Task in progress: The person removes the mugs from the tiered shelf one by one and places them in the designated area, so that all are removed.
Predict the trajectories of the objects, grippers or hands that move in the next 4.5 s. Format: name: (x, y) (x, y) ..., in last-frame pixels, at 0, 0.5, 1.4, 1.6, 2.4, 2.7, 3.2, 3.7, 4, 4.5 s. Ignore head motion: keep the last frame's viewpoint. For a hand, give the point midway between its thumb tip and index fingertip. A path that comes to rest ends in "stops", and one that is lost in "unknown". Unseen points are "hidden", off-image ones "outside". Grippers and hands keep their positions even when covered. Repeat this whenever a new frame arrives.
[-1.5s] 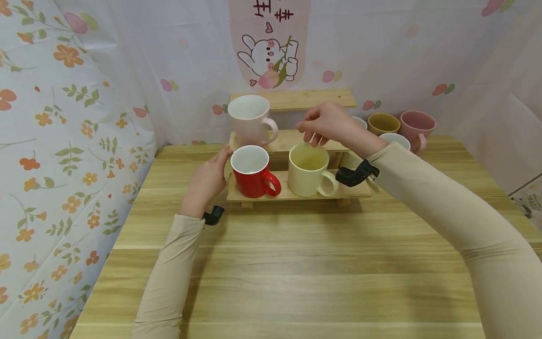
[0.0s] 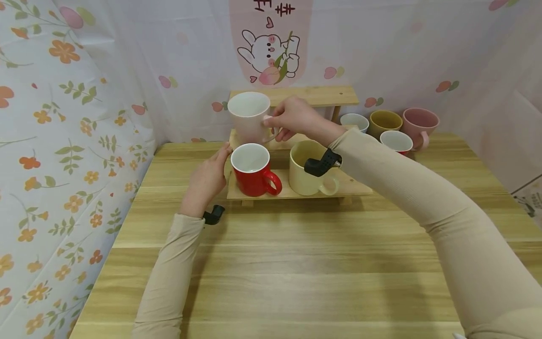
pale pink mug: (251, 117) (251, 117) (265, 117) (270, 117) (300, 110) (308, 110) (326, 109) (340, 115) (350, 118) (367, 119)
right hand: (271, 125) (270, 126) (288, 122) (293, 121) (323, 116) (332, 118) (350, 118) (365, 123) (376, 126) (396, 126)

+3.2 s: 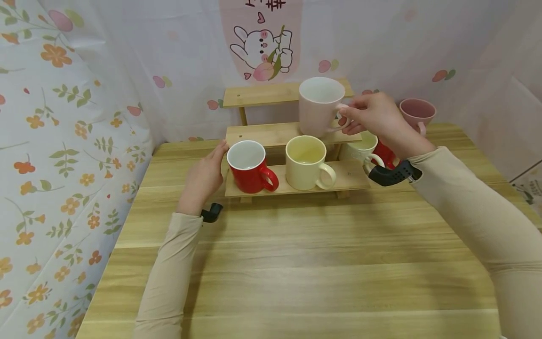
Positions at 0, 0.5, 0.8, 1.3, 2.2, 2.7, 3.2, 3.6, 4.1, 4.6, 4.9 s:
pale pink mug: (320, 105) (334, 110) (346, 112) (363, 113) (403, 116) (426, 123) (442, 126) (444, 139) (435, 151) (428, 156) (429, 155)
right hand: (344, 112) (359, 118) (370, 120) (390, 119) (429, 124) (454, 130) (471, 134) (469, 147) (458, 158) (447, 164) (445, 165)

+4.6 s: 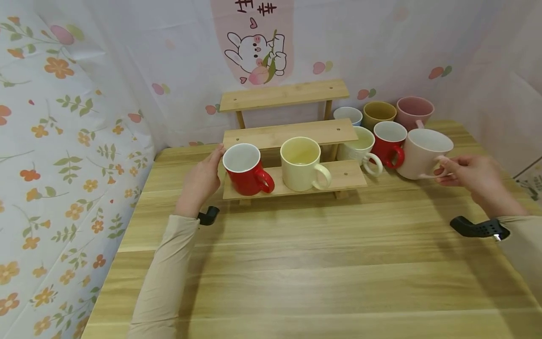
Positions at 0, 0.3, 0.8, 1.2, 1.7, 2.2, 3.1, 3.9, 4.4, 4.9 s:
pale pink mug: (423, 153) (425, 152) (426, 149) (426, 143) (424, 138) stops
right hand: (444, 162) (442, 163) (438, 164) (434, 158) (433, 149) (433, 149) (443, 149) (418, 154) (397, 161) (381, 166)

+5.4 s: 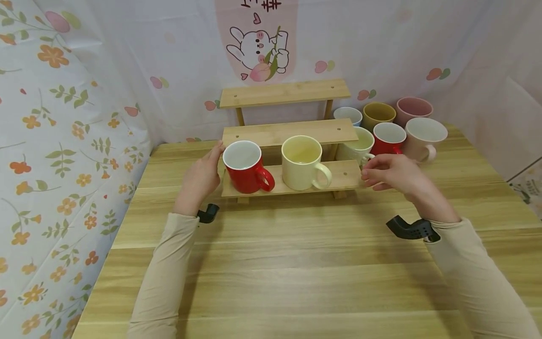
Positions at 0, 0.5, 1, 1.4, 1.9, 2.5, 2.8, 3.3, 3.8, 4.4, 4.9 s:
pale yellow mug: (302, 162) (302, 162) (302, 162) (302, 162) (302, 162) (301, 162) (304, 163) (318, 164) (343, 163) (382, 162) (404, 164)
right hand: (367, 171) (354, 174) (338, 173) (335, 175) (329, 182) (326, 183) (329, 181) (343, 182) (367, 183) (404, 187) (426, 188)

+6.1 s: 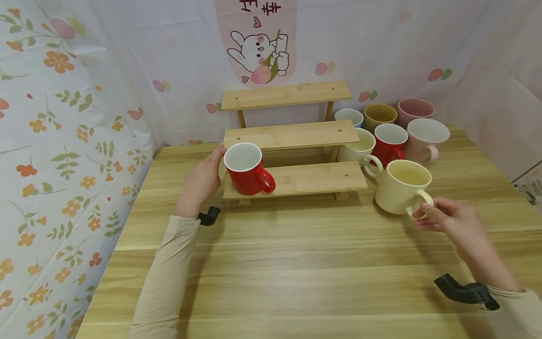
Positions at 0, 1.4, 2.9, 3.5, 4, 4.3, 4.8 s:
pale yellow mug: (403, 186) (395, 185) (403, 179) (397, 172) (391, 168) stops
right hand: (424, 209) (414, 208) (419, 201) (407, 193) (403, 186) stops

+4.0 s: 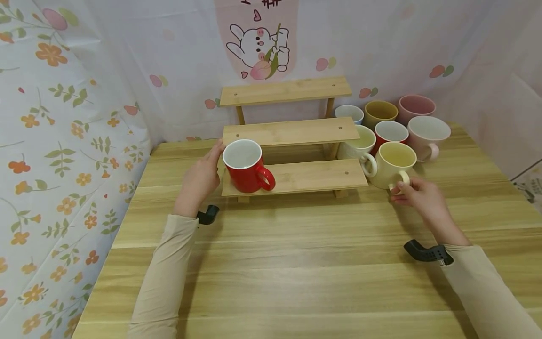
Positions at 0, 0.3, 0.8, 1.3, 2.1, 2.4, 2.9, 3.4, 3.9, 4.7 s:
right hand: (403, 184) (403, 184) (403, 186) (407, 181) (413, 172) (402, 173) (378, 175) (353, 177) (330, 179) (303, 178)

